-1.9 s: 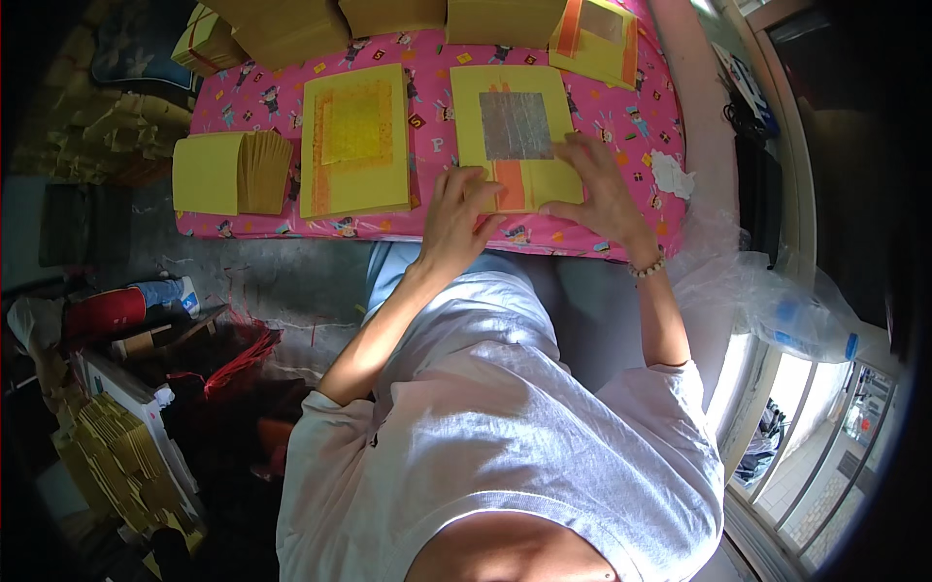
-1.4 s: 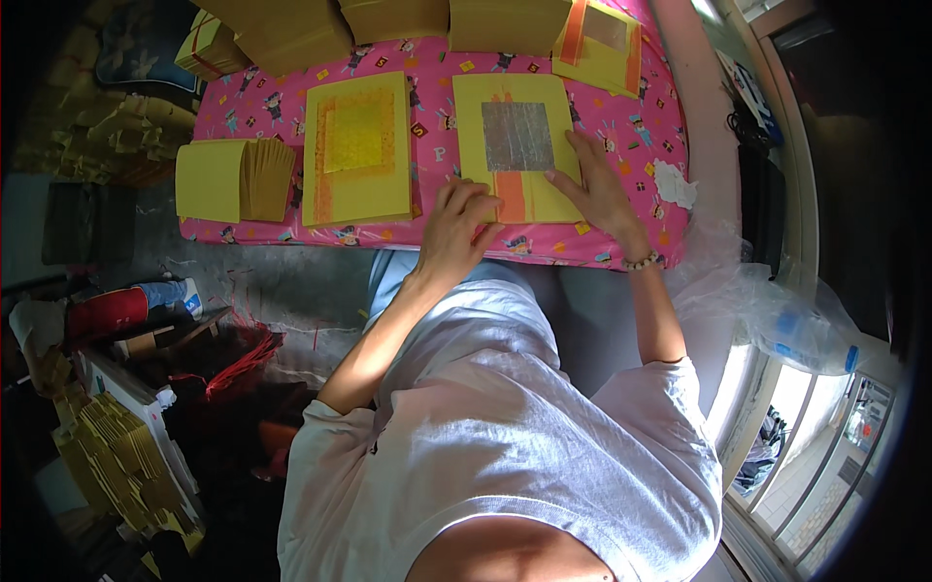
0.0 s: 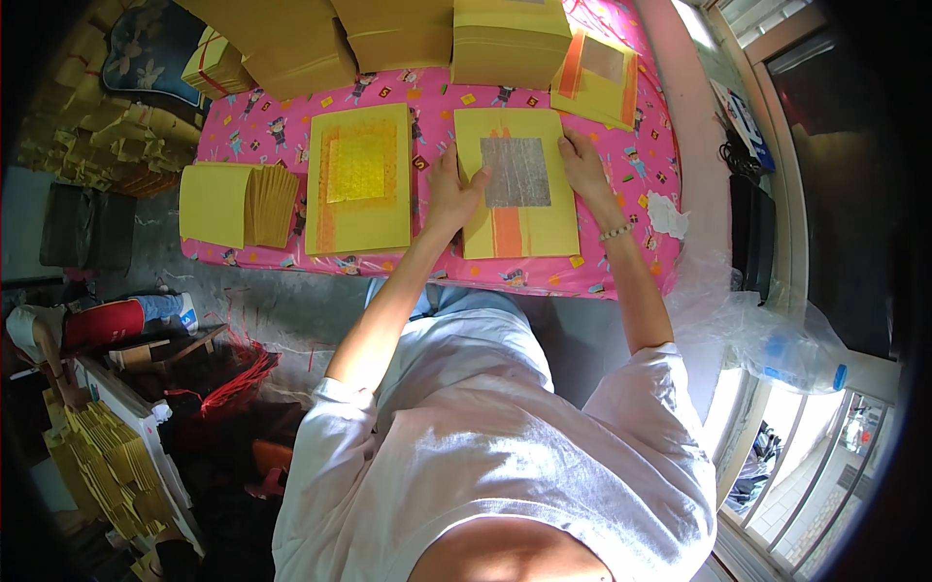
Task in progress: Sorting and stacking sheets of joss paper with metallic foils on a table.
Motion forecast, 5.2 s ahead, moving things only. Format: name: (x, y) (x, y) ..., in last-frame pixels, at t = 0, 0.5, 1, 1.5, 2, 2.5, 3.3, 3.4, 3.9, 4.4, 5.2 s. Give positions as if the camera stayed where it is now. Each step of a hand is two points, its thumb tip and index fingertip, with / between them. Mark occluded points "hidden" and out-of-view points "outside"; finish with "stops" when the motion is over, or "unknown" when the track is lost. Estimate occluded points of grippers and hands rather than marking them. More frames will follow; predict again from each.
yellow joss paper with silver foil: (515, 179) (515, 179) (515, 179) (514, 180) (513, 180) (514, 179) (514, 168) (513, 163) (515, 159) (505, 149) (510, 168)
left hand: (486, 172)/(467, 146) (474, 168)/(453, 143) (494, 265)/(496, 239) (490, 257)/(488, 241) (491, 246)/(487, 241) (487, 242)/(487, 237) (512, 239)/(519, 217) (507, 231)/(520, 209) (479, 196)/(482, 175) (477, 187)/(480, 166) (491, 155)/(492, 139)
right hand: (560, 138)/(555, 127) (575, 133)/(570, 125) (549, 257)/(553, 220) (552, 253)/(554, 227) (549, 241)/(551, 233) (547, 238)/(551, 232) (552, 229)/(555, 218) (552, 225)/(555, 201) (534, 204)/(572, 125) (512, 202)/(530, 139) (532, 166)/(519, 152)

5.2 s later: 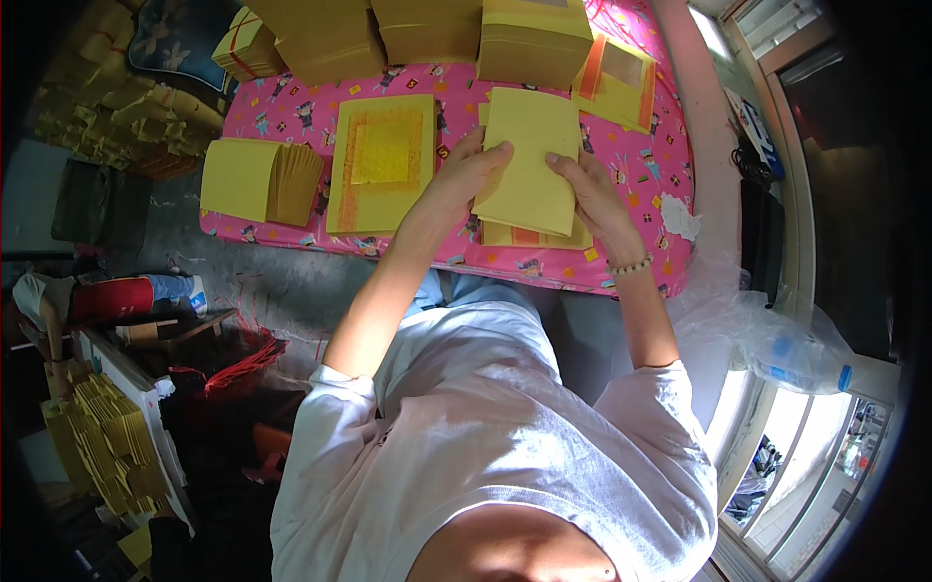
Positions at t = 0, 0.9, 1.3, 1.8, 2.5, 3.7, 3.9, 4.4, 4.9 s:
yellow joss paper with silver foil: (529, 160) (547, 177) (540, 175) (530, 171) (540, 189) (527, 179) (525, 177) (515, 175) (531, 218)
left hand: (512, 144)/(513, 131) (532, 170)/(529, 144) (525, 163)/(525, 144) (516, 152)/(512, 142) (523, 175)/(517, 148) (507, 165)/(509, 141) (506, 162)/(508, 139) (497, 158)/(495, 137) (514, 195)/(516, 166)
right hand: (551, 158)/(538, 145) (567, 171)/(564, 147) (564, 158)/(555, 146) (553, 144)/(542, 138) (571, 155)/(557, 148) (556, 180)/(548, 187) (553, 187)/(546, 194) (543, 218)/(536, 222) (579, 194)/(570, 196)

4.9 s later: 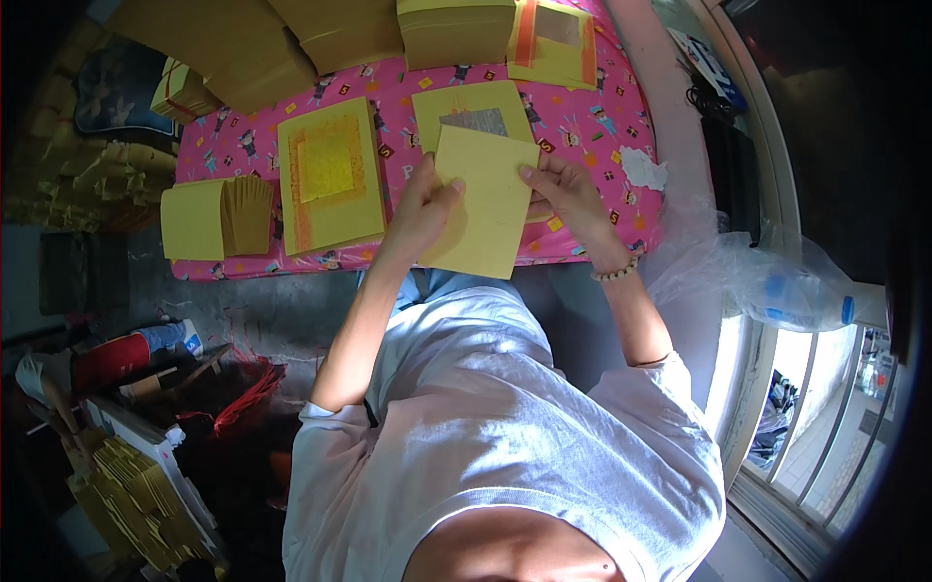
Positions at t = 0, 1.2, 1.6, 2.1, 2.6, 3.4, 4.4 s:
yellow joss paper with silver foil: (481, 201) (583, 166) (597, 159) stops
yellow joss paper with silver foil: (472, 119) (472, 119) (472, 119) (476, 153) (477, 152) (472, 120) (482, 139)
left hand: (460, 181)/(457, 151) (468, 237)/(461, 197) (469, 234)/(466, 199) (467, 221)/(461, 216) (465, 212)/(457, 207) (453, 161)/(452, 140) (459, 167)/(455, 133)
right hand: (527, 166)/(519, 170) (616, 175)/(636, 162) (522, 216)/(526, 192) (521, 213)/(520, 205) (518, 208)/(518, 201) (523, 143)/(542, 114) (485, 176)/(489, 139)

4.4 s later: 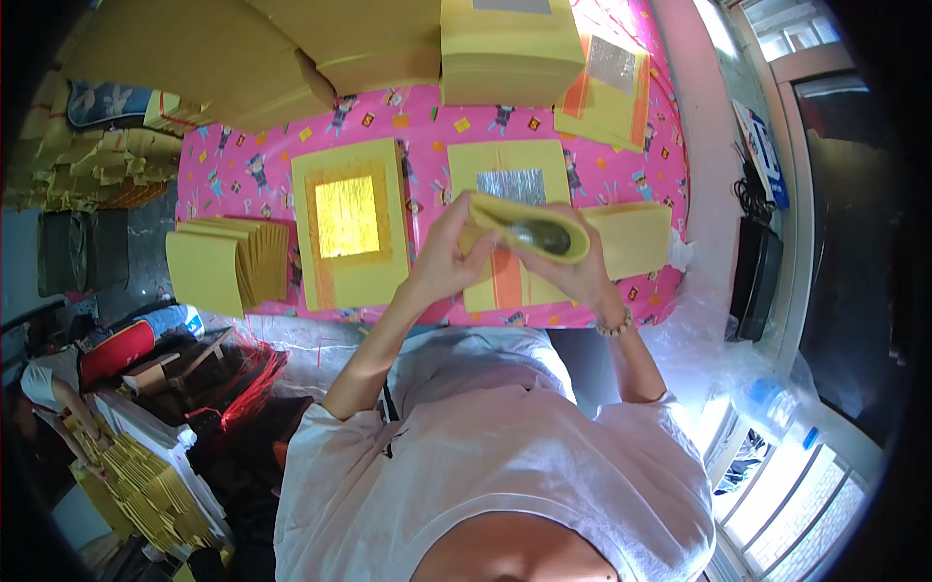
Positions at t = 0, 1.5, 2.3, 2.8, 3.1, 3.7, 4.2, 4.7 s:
yellow joss paper with silver foil: (527, 230) (520, 211) (524, 214) (527, 219) (527, 227) (524, 227) (524, 236) (522, 275)
left hand: (495, 241)/(495, 203) (511, 210)/(507, 185) (513, 208)/(508, 187) (508, 226)/(498, 201) (519, 216)/(511, 189) (516, 206)/(502, 204) (519, 223)/(507, 201) (512, 262)/(503, 213)
right hand: (521, 257)/(531, 217) (530, 210)/(521, 191) (533, 217)/(537, 183) (527, 235)/(536, 200) (540, 217)/(532, 201) (541, 213)/(527, 203) (549, 214)/(534, 207) (576, 216)/(558, 213)

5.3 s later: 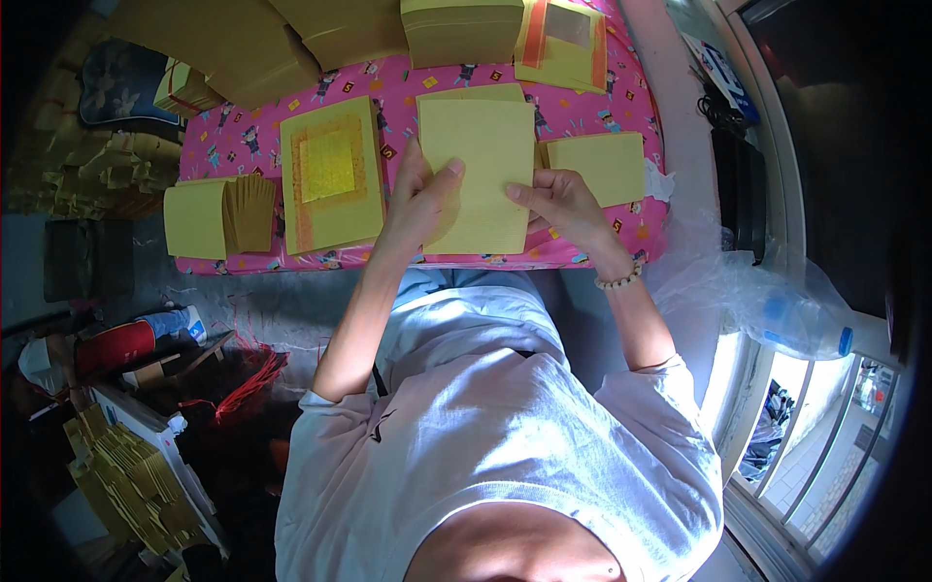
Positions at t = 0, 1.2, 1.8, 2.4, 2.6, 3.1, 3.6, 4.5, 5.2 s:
yellow joss paper with silver foil: (478, 176) (570, 183) (595, 169) stops
left hand: (460, 162)/(449, 127) (512, 170)/(506, 144) (476, 192)/(474, 176) (475, 211)/(470, 189) (471, 235)/(468, 205) (465, 237)/(461, 218) (468, 227)/(459, 221) (472, 206)/(482, 183) (452, 195)/(453, 167)
right hand: (510, 189)/(501, 191) (606, 182)/(607, 169) (626, 179)/(632, 175) (630, 181)/(653, 168) (596, 187)/(605, 169) (527, 231)/(526, 214) (525, 219)/(526, 213) (524, 194)/(524, 184) (482, 209)/(491, 145)

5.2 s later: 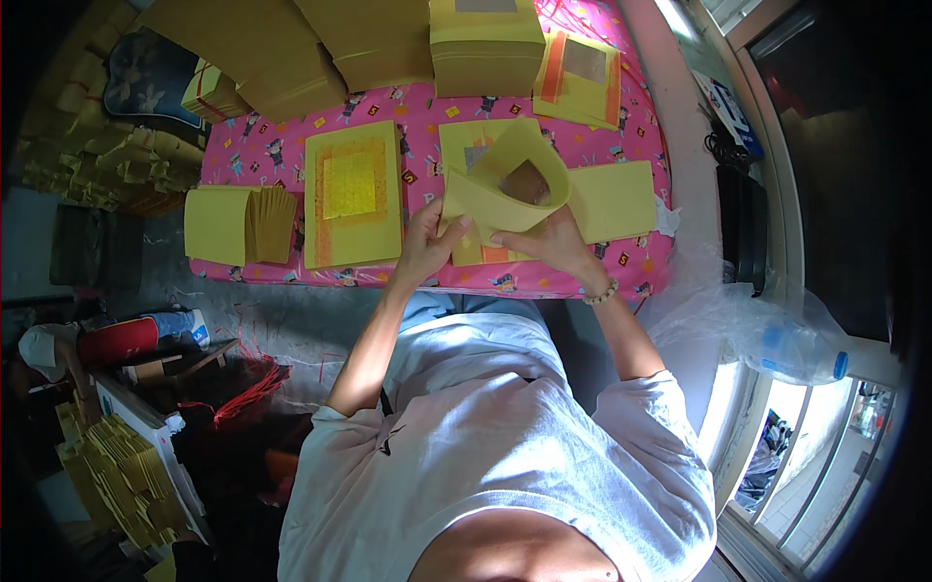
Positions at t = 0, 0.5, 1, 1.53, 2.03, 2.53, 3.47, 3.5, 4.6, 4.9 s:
yellow joss paper with silver foil: (505, 183) (511, 183) (512, 191) (509, 196) (510, 198) (514, 197) (523, 203) (522, 204) (502, 221) (501, 220)
left hand: (469, 222)/(472, 196) (488, 188)/(482, 154) (490, 173)/(495, 160) (494, 176)/(500, 169) (497, 176)/(501, 172) (499, 177)/(499, 166) (499, 195)/(498, 170) (498, 197)/(497, 174) (476, 203)/(481, 175) (475, 202)/(478, 174)
right hand: (498, 238)/(510, 177) (520, 193)/(523, 165) (529, 181)/(521, 172) (526, 188)/(520, 178) (525, 185)/(523, 171) (528, 186)/(526, 170) (532, 202)/(527, 189) (532, 204)/(526, 193) (530, 223)/(519, 219) (524, 238)/(518, 238)

